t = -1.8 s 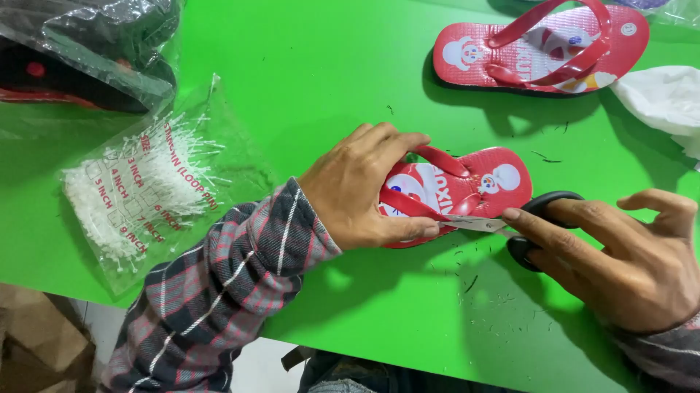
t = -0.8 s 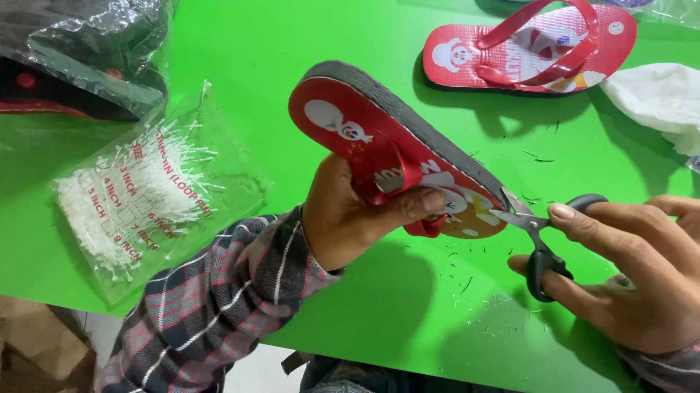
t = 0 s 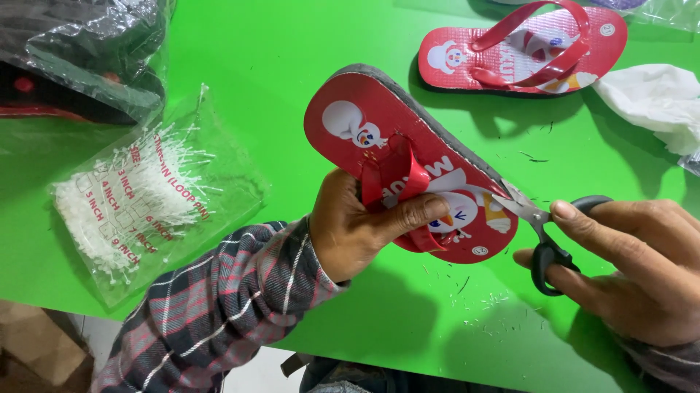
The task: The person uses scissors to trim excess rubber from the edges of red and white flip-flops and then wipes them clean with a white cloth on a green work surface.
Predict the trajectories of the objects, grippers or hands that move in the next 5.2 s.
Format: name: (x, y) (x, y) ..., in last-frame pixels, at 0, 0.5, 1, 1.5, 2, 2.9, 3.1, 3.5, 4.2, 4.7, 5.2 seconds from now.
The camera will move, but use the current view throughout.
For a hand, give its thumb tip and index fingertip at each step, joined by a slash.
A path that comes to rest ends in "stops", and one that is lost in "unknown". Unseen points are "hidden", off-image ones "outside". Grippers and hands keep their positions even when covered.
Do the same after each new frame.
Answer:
red snowman flip-flop: (411, 164) (413, 165) (414, 166) (413, 165) (415, 169) (422, 179) (422, 178) (421, 176) (427, 181) stops
black-handled scissors: (541, 218) (544, 219) (543, 223) (540, 219) (539, 217) (530, 224) stops
left hand: (442, 204)/(436, 203) (441, 205)/(440, 191) (442, 204)/(443, 183) (442, 203)/(433, 196) (438, 205)/(430, 186) (446, 215)/(441, 189) (448, 215)/(442, 198) (448, 217)/(435, 201) (456, 219)/(449, 214) (460, 223)/(451, 216) (460, 224)/(457, 203)
right hand: (524, 259)/(562, 207) (528, 260)/(569, 207) (521, 256)/(562, 210) (520, 261)/(561, 205) (530, 247)/(560, 207) (527, 255)/(549, 216) (526, 262)/(549, 220) (525, 260)/(554, 219) (529, 256)/(551, 218) (535, 251)/(550, 219) (540, 243)/(550, 212)

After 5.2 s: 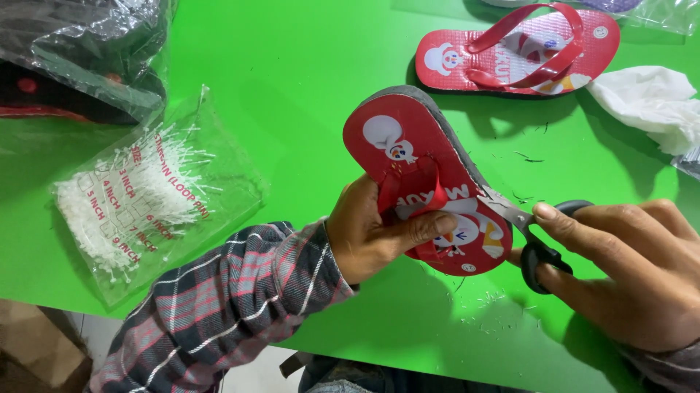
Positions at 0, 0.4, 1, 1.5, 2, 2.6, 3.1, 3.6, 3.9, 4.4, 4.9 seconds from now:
red snowman flip-flop: (427, 181) (430, 188) (432, 188) (432, 189) (385, 193) (395, 197) (398, 199) (401, 203) (403, 207) (406, 210) (412, 213)
black-handled scissors: (525, 222) (527, 222) (525, 220) (533, 215) (521, 252) (513, 254) (509, 255) (512, 260) (508, 262) stops
left hand: (453, 222)/(451, 201) (456, 225)/(451, 215) (457, 225)/(454, 211) (452, 234)/(458, 207) (416, 216)/(411, 183) (422, 224)/(420, 191) (421, 223)/(419, 189) (424, 228)/(422, 188) (420, 230)/(424, 191) (420, 233)/(430, 194) (433, 239)/(433, 200)
right hand: (534, 241)/(543, 211) (541, 245)/(543, 214) (534, 240)/(541, 209) (546, 233)/(554, 204) (510, 290)/(536, 234) (513, 283)/(527, 240) (507, 287)/(521, 241) (531, 282)/(528, 243) (506, 286)/(521, 247) (519, 284)/(523, 248) (520, 292)/(522, 250)

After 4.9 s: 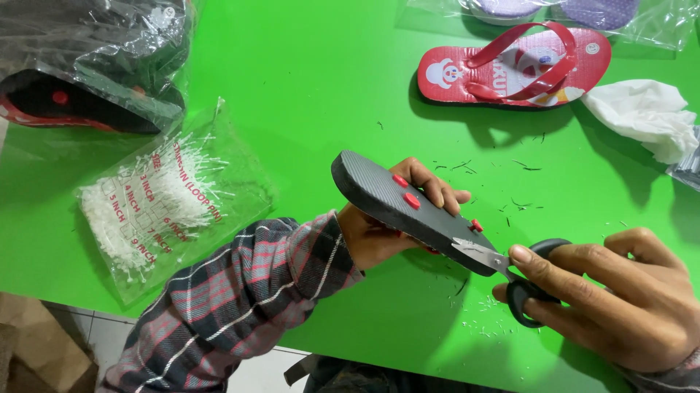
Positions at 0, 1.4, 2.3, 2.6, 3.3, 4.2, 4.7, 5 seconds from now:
red snowman flip-flop: (415, 214) (417, 216) (419, 219) (422, 220) (423, 222) (424, 223) stops
left hand: (433, 238)/(434, 202) (438, 243)/(436, 207) (436, 246)/(442, 211) (439, 250)/(444, 212) (444, 250)/(447, 214) (444, 250)/(446, 214) (449, 258)/(449, 218) (444, 254)/(449, 218)
right hand: (519, 291)/(519, 250) (512, 293)/(517, 252) (508, 292)/(510, 254) (512, 295)/(511, 253) (512, 299)/(511, 258) (511, 301)/(510, 260) (495, 304)/(506, 258) (500, 305)/(505, 262)

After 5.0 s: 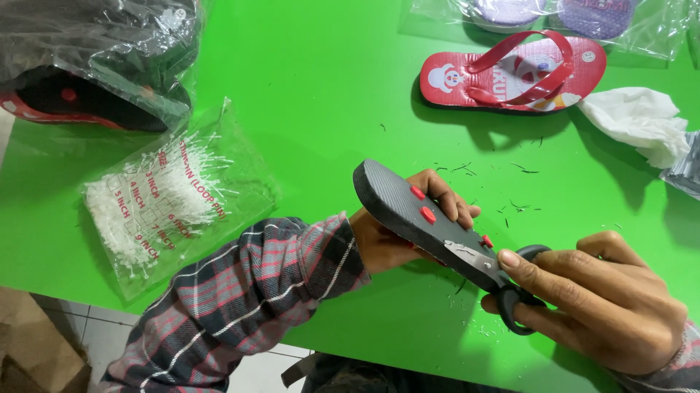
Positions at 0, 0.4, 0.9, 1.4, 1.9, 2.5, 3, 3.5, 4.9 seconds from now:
red snowman flip-flop: (428, 226) (426, 226) (429, 227) (428, 227) (428, 226) (429, 225) (429, 222) (430, 218) (487, 214)
black-handled scissors: (497, 271) (498, 272) (499, 272) (499, 272) (497, 270) (495, 265) (496, 263) (506, 262) (624, 245)
left hand: (446, 252)/(451, 217) (445, 252)/(451, 217) (444, 253)/(452, 219) (447, 252)/(450, 217) (446, 252)/(451, 217) (450, 256)/(452, 217) (452, 252)/(453, 215) (452, 247)/(451, 211) (450, 239)/(435, 130)
right hand: (500, 303)/(504, 260) (499, 301)/(506, 259) (504, 299)/(507, 259) (507, 297)/(508, 259) (504, 301)/(506, 258) (490, 299)/(504, 254) (495, 294)/(505, 252) (499, 303)/(514, 250) (554, 259)/(641, 238)

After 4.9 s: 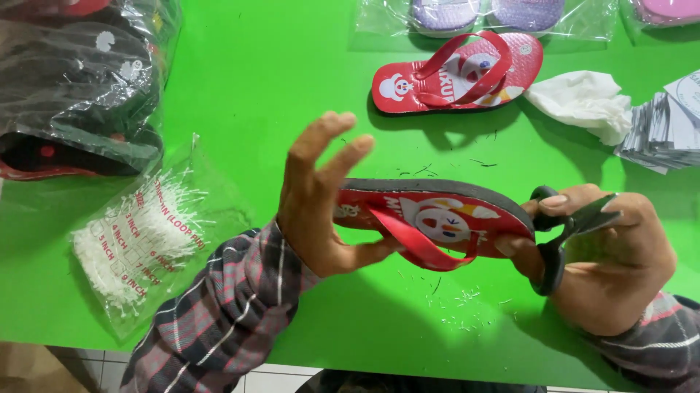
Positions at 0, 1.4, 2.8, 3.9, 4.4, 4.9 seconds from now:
red snowman flip-flop: (427, 214) (311, 86) (296, 96) stops
red snowman flip-flop: (457, 79) (457, 79) (457, 79) (420, 154) (414, 157) (434, 138)
black-handled scissors: (569, 226) (545, 166) (566, 140) (509, 219) (499, 239) (558, 192)
left hand: (402, 241)/(365, 143) (295, 81)/(275, 50) (422, 126)/(395, 70) (424, 200)/(417, 131) (447, 225)/(382, 158) (401, 190)/(357, 129)
right hand: (511, 248)/(582, 218) (527, 219)/(541, 153) (549, 191)/(572, 127) (486, 282)/(500, 189) (463, 272)/(494, 213) (509, 232)/(530, 185)

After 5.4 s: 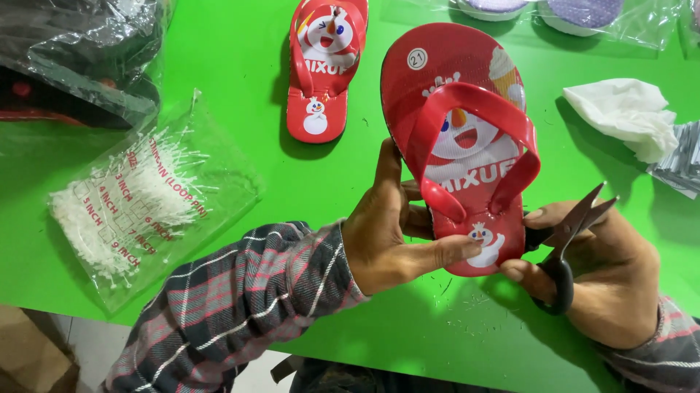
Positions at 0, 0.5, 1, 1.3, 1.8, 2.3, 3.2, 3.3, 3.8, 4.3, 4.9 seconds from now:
red snowman flip-flop: (462, 151) (464, 134) (484, 138) (479, 145) (478, 159) (476, 164) (474, 162) (474, 159) (478, 158) (485, 137) (484, 161)
black-handled scissors: (563, 240) (525, 234) (518, 237) (517, 239) (517, 244) (514, 246) (511, 245) (510, 244) (522, 238) (543, 220) (615, 186)
left hand: (479, 250)/(441, 154) (439, 223)/(412, 111) (443, 229)/(432, 126) (432, 230)/(430, 114) (436, 240)/(447, 126) (439, 239)/(453, 136) (438, 239)/(453, 136) (439, 238)/(449, 135) (440, 236)/(446, 138) (435, 224)/(444, 137) (393, 181)/(409, 147)
right hand: (509, 273)/(536, 225) (525, 245)/(545, 206) (520, 252)/(530, 209) (523, 250)/(529, 213) (532, 264)/(516, 219) (513, 266)/(509, 219) (508, 268)/(510, 219) (512, 263)/(512, 220) (496, 262)/(526, 213) (505, 254)/(541, 202) (573, 241)/(637, 137)

